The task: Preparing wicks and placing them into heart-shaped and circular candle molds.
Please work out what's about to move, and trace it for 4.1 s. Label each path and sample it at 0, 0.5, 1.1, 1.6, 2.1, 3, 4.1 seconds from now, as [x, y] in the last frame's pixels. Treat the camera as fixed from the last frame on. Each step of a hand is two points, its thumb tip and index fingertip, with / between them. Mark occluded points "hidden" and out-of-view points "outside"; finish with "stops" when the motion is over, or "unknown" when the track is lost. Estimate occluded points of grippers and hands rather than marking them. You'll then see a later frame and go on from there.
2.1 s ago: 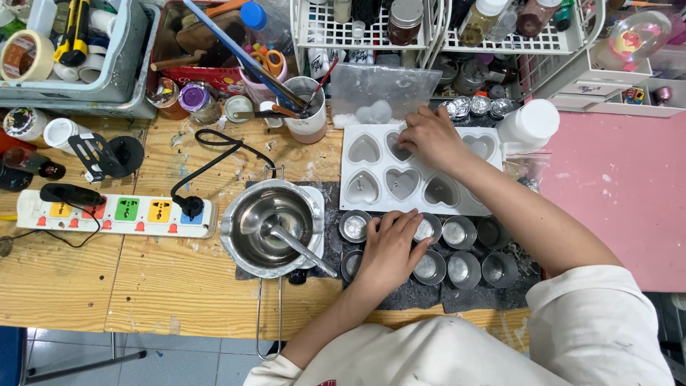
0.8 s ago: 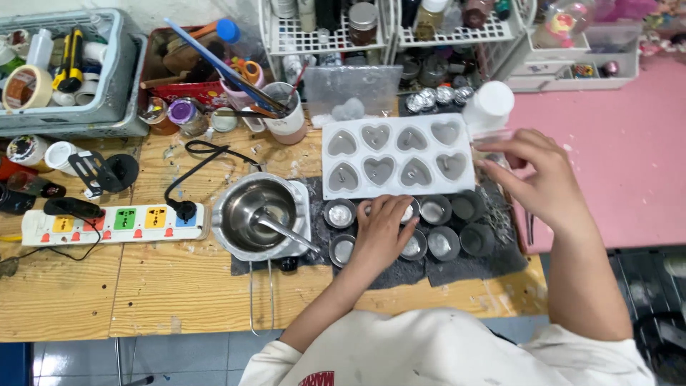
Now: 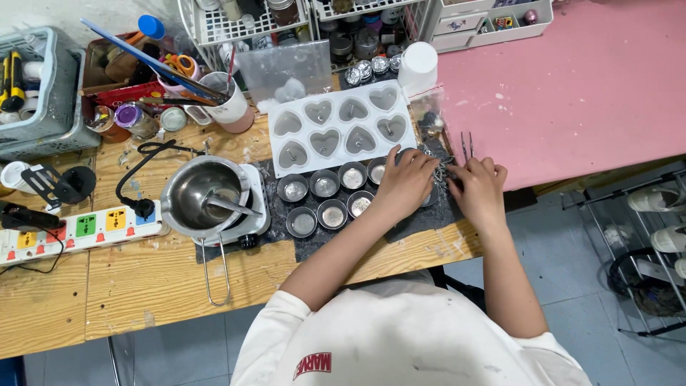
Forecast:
short wick with metal base: [448, 168] [459, 173] [440, 191] [420, 188] [403, 182] [433, 189] [443, 175]
left hand: [429, 180]/[434, 160] [443, 186]/[444, 166] [429, 198]/[433, 187] [411, 195]/[415, 185] [393, 186]/[399, 177] [407, 194]/[410, 180] [435, 175]/[437, 168]
right hand: [449, 183]/[451, 168] [464, 176]/[468, 172] [449, 196]/[450, 189] [431, 192]/[434, 186] [408, 187]/[411, 181] [439, 191]/[442, 187] [446, 184]/[449, 177]

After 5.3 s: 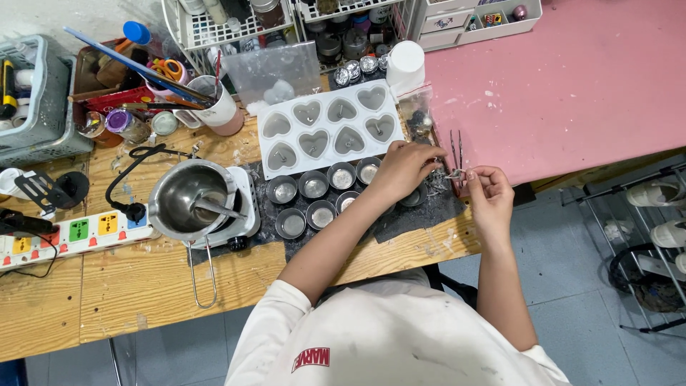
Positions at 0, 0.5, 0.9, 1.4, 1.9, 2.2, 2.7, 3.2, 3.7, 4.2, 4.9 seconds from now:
short wick with metal base: [457, 175] [450, 177] [451, 179] [449, 180] [419, 188] [405, 197] [390, 195] [383, 188] [366, 168] [316, 121] [291, 127]
left hand: [438, 166]/[443, 153] [446, 185]/[451, 174] [442, 168]/[442, 161] [442, 176]/[446, 162] [410, 194]/[410, 183] [396, 207]/[400, 192] [389, 206]/[388, 189] [382, 199]/[382, 183] [361, 177]/[361, 164] [354, 177]/[338, 159] [304, 154]/[272, 140]
right hand: [469, 173]/[470, 172] [455, 180]/[459, 174] [457, 184]/[458, 176] [458, 191]/[459, 182] [428, 194]/[427, 186] [410, 204]/[411, 197] [398, 198]/[397, 191] [394, 191]/[392, 181] [378, 170]/[374, 162] [327, 125]/[323, 116] [302, 127]/[300, 120]

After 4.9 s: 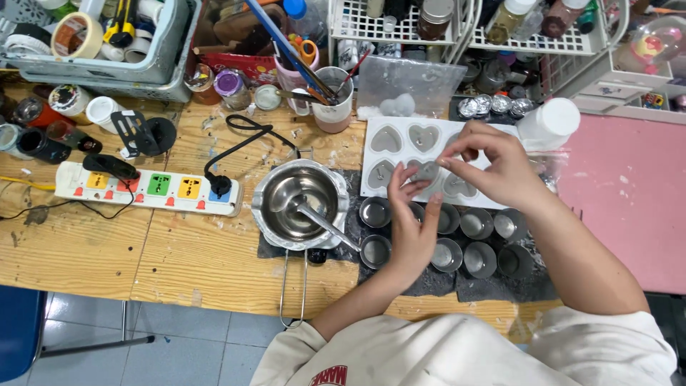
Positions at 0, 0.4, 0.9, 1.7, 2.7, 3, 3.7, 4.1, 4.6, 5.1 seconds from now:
short wick with metal base: [435, 162] [460, 191] [455, 190] [383, 139] [383, 139] [386, 137] [398, 147] stops
short wick with metal base: hidden hidden hidden hidden hidden hidden hidden [546, 246] [561, 262] [564, 279]
left hand: [440, 196]/[402, 166] [453, 203]/[454, 187] [450, 201]/[451, 184] [453, 233]/[431, 203] [454, 235]/[431, 203] [455, 235]/[433, 202] [492, 247]/[493, 232] [519, 244]/[535, 234] [562, 278]/[568, 260] [563, 289]/[556, 278]
right hand: [446, 165]/[446, 157] [471, 192]/[470, 184] [470, 191]/[467, 182] [390, 141]/[387, 135] [389, 143]/[387, 137] [393, 140]/[392, 135] [603, 250]/[606, 245] [546, 256]/[552, 248] [563, 264]/[564, 259] [569, 282]/[573, 277]

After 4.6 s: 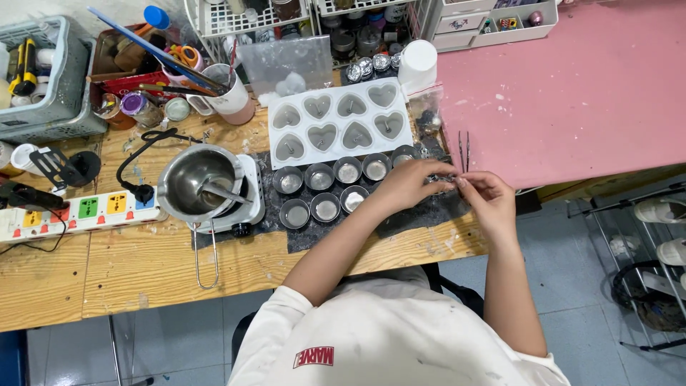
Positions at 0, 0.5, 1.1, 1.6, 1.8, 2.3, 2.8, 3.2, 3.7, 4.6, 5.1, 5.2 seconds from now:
short wick with metal base: [456, 178] [456, 190] [460, 185] [459, 183] [461, 183] [423, 206] [399, 210] [408, 194] [393, 186] [389, 101] stops
left hand: [452, 189]/[456, 173] [452, 197]/[449, 191] [452, 191]/[457, 181] [452, 188]/[453, 178] [444, 183]/[442, 172] [414, 214]/[416, 203] [390, 221]/[392, 209] [398, 204]/[403, 192] [386, 195]/[388, 184] [353, 182]/[343, 159] stops
right hand: [463, 182]/[463, 177] [463, 192]/[465, 187] [466, 189]/[471, 175] [460, 190]/[474, 176] [466, 188]/[479, 176] [433, 211]/[435, 204] [406, 215]/[407, 205] [418, 198]/[418, 189] [403, 187]/[403, 179] [390, 100]/[395, 99] [401, 99]/[395, 98] [402, 97]/[397, 99]

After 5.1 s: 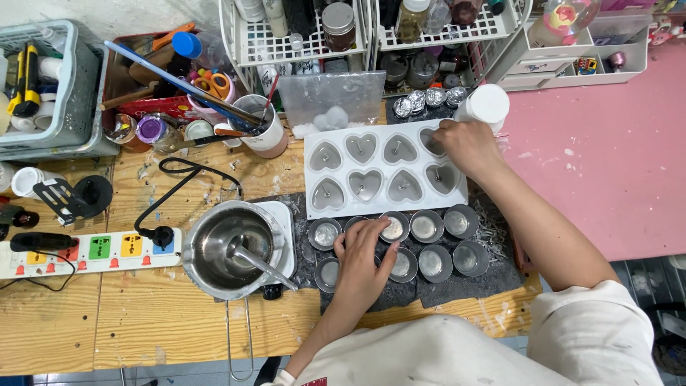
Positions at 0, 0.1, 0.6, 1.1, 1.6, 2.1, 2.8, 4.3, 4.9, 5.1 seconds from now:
left hand: [396, 248]/[387, 222] [396, 249]/[388, 222] [397, 247]/[388, 223] [393, 244]/[379, 217] stops
right hand: [448, 140]/[439, 138] [449, 138]/[441, 138] [449, 140]/[445, 141] [446, 140]/[444, 142] [450, 140]/[444, 142] [451, 133]/[450, 126] [411, 152]/[405, 144] [416, 142]/[407, 136] [389, 151]/[376, 144] [379, 152]/[367, 145]

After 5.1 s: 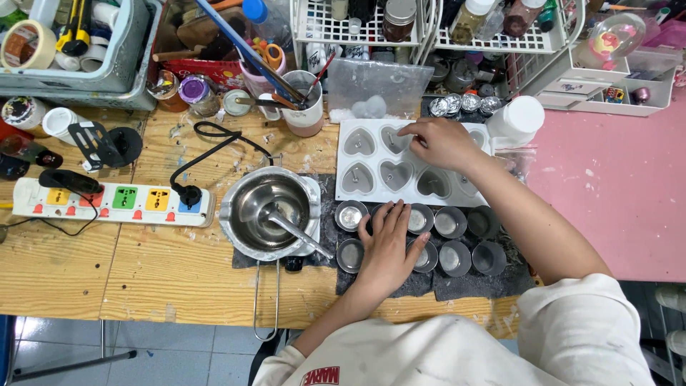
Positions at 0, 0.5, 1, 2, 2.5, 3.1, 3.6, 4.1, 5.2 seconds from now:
metal tweezers: [550, 238] [550, 238] [550, 238] [550, 238] [545, 255] [486, 178] [412, 124] [431, 115] [554, 272]
short wick with metal base: [393, 140] [393, 140] [395, 138] [400, 144] [400, 144] [400, 144] [397, 138] [403, 138] [411, 144]
left hand: [426, 238]/[405, 207] [426, 238]/[404, 208] [426, 238]/[405, 207] [436, 243]/[440, 220] [488, 286]/[508, 252] [415, 224]/[402, 197] [412, 218]/[395, 196] [413, 219]/[396, 198] [456, 243]/[456, 215]
right hand: [415, 144]/[403, 137] [402, 148]/[390, 137] [408, 145]/[402, 136] [549, 241]/[563, 234] [538, 260]/[548, 250] [466, 180]/[471, 175] [408, 124]/[414, 111] [428, 116]/[437, 105] [542, 268]/[552, 267]

